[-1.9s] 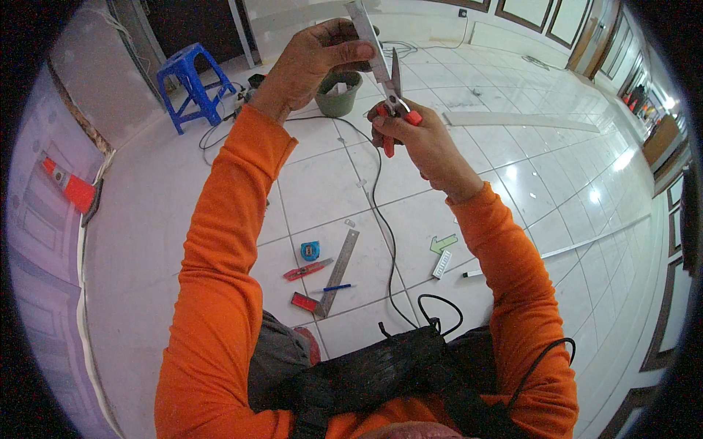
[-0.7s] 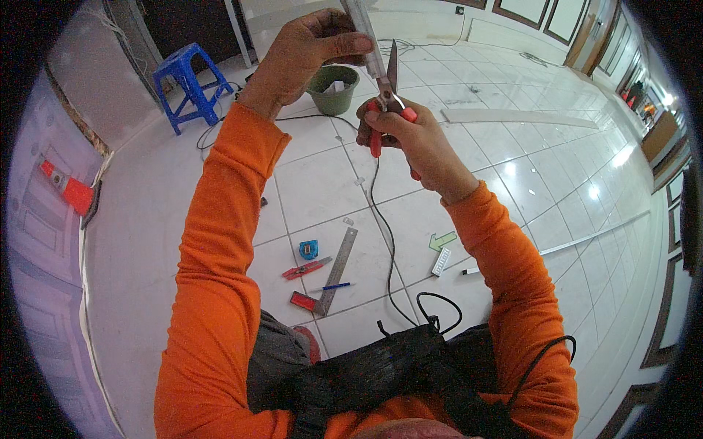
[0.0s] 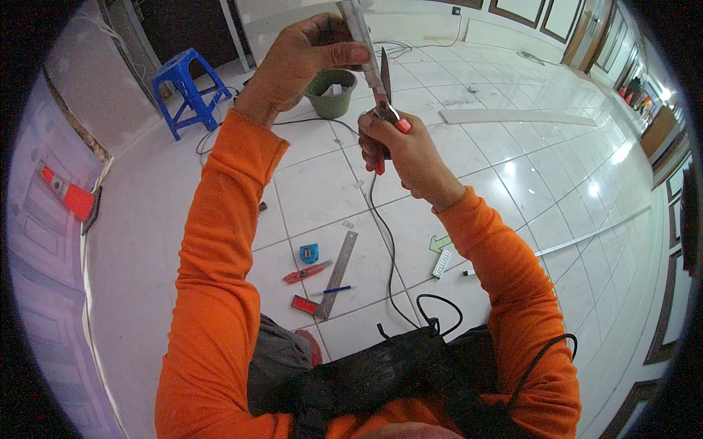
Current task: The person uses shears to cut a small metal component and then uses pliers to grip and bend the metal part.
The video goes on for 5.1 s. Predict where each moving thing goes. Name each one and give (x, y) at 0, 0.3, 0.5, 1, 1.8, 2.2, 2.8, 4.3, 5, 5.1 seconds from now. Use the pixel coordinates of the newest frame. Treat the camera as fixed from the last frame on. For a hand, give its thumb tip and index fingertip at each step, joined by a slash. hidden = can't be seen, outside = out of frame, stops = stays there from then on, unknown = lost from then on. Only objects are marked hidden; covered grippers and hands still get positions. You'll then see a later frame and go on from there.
small silver metal channel piece: (362, 42) (363, 43) (364, 42) (367, 40) (369, 42) (373, 44) (354, 30) (362, 43) stops
left hand: (369, 56)/(359, 39) (368, 57)/(362, 40) (371, 58)/(365, 42) (368, 59)/(366, 43) (369, 60)/(369, 47) (370, 59)/(368, 46) (345, 29)/(349, 28) (361, 38)/(366, 37) stops

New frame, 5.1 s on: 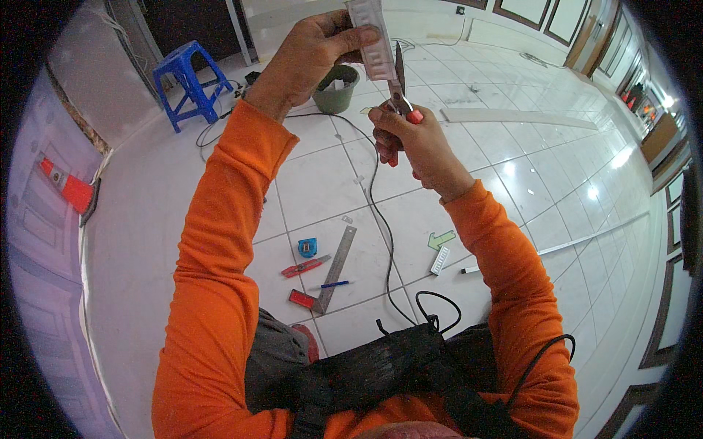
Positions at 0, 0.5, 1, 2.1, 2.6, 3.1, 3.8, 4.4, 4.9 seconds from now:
small silver metal channel piece: (372, 38) (373, 36) (366, 40) (383, 38) (383, 34) (366, 26) (370, 30) (373, 28) (376, 32)
left hand: (373, 33)/(374, 34) (374, 30)/(375, 33) (370, 36)/(372, 33) (382, 28)/(385, 32) (391, 35)/(386, 32) (361, 20)/(361, 23) (364, 22)/(369, 21) (367, 24)/(374, 24) (375, 31)/(374, 30)
right hand: (370, 115)/(379, 128) (372, 113)/(380, 127) (367, 115)/(371, 132) (376, 104)/(385, 127) (379, 100)/(387, 116) (381, 113)/(387, 109) (376, 106)/(373, 112) (377, 103)/(376, 109) (378, 108)/(377, 117)

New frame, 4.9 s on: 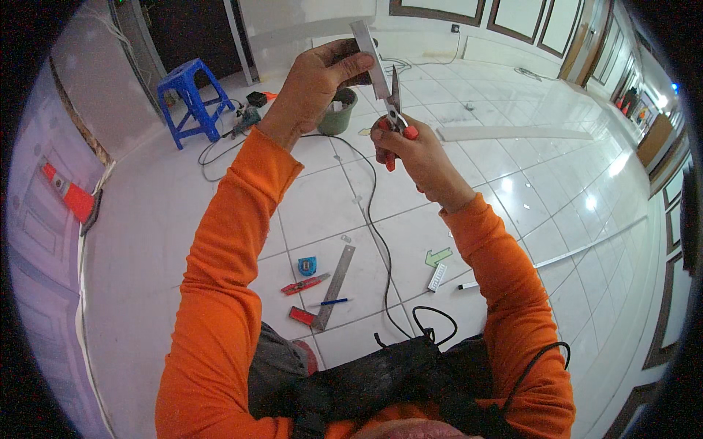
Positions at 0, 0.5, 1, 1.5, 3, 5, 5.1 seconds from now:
right hand: (374, 132)/(373, 140) (375, 134)/(371, 134) (373, 132)/(371, 139) (376, 134)/(372, 135) (376, 133)/(375, 145) (374, 127)/(385, 147) (374, 127)/(385, 148)

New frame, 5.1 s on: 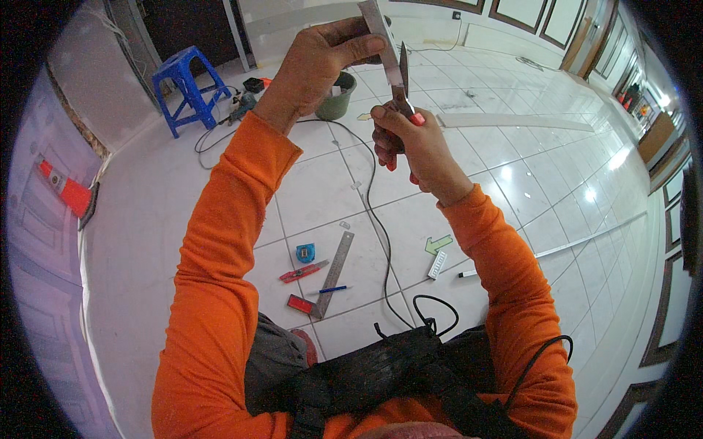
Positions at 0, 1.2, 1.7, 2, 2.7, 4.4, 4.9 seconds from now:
small silver metal channel piece: (382, 42) (365, 41) (367, 44) (370, 44) (375, 39) hidden hidden
red-handled shears: (404, 105) (398, 100) (399, 104) (400, 107) (403, 107) (382, 218) (358, 308)
left hand: (377, 45)/(379, 40) (362, 35)/(364, 33) (367, 41)/(369, 36) (372, 40)/(371, 35) (375, 33)/(376, 27) unknown
right hand: (374, 110)/(386, 132) (377, 111)/(373, 118) (373, 112)/(379, 128) (374, 118)/(376, 132) (374, 111)/(386, 132) (371, 229)/(376, 208) (361, 316)/(350, 297)

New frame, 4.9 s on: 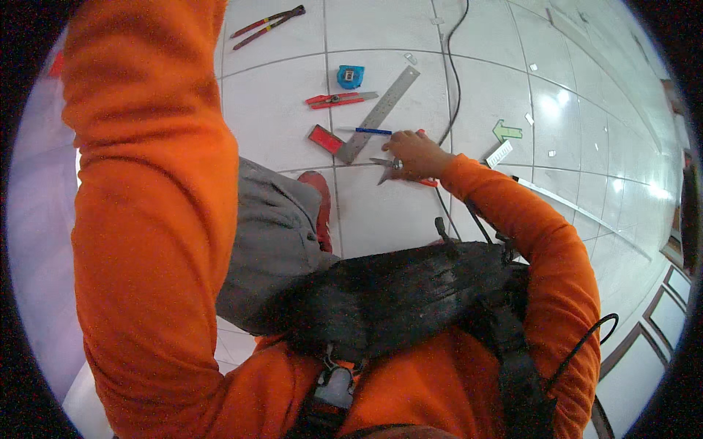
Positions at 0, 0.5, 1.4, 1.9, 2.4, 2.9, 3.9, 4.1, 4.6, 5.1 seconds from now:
long dark-red-handled pincer pliers: (271, 22) (271, 22) (276, 25) outside hidden hidden outside outside hidden hidden
right hand: (396, 172)/(389, 145) (411, 138)/(407, 122) (455, 139)/(452, 131) (476, 3)/(465, 7) unknown

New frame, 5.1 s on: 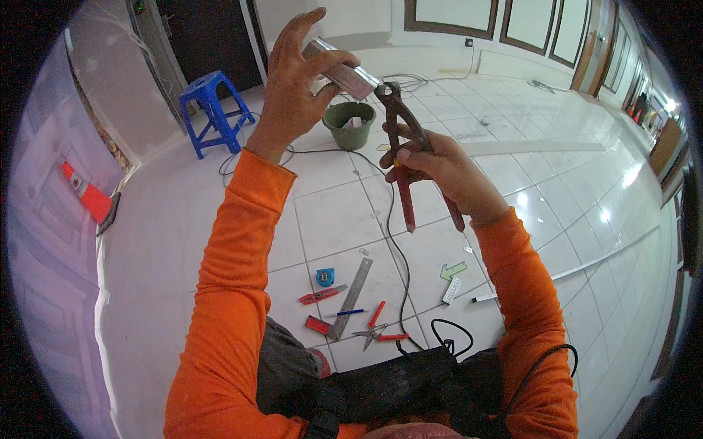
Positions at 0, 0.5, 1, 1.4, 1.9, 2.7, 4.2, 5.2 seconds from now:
small silver metal channel piece: (344, 70) (359, 61) (357, 72) (354, 76) (353, 78) (355, 71) (355, 77) (357, 78)
left hand: (343, 83)/(355, 59) (346, 75)/(337, 31) (360, 71)/(361, 72) (359, 70)/(360, 75) (360, 70)/(357, 76) (347, 67)/(356, 73) (366, 80)/(359, 75) (374, 87)/(358, 81)
right hand: (403, 152)/(391, 148) (407, 147)/(395, 134) (404, 150)/(397, 138) (407, 153)/(404, 136) (397, 154)/(396, 147) (401, 155)/(396, 140) (398, 159)/(395, 148) (404, 157)/(397, 148)

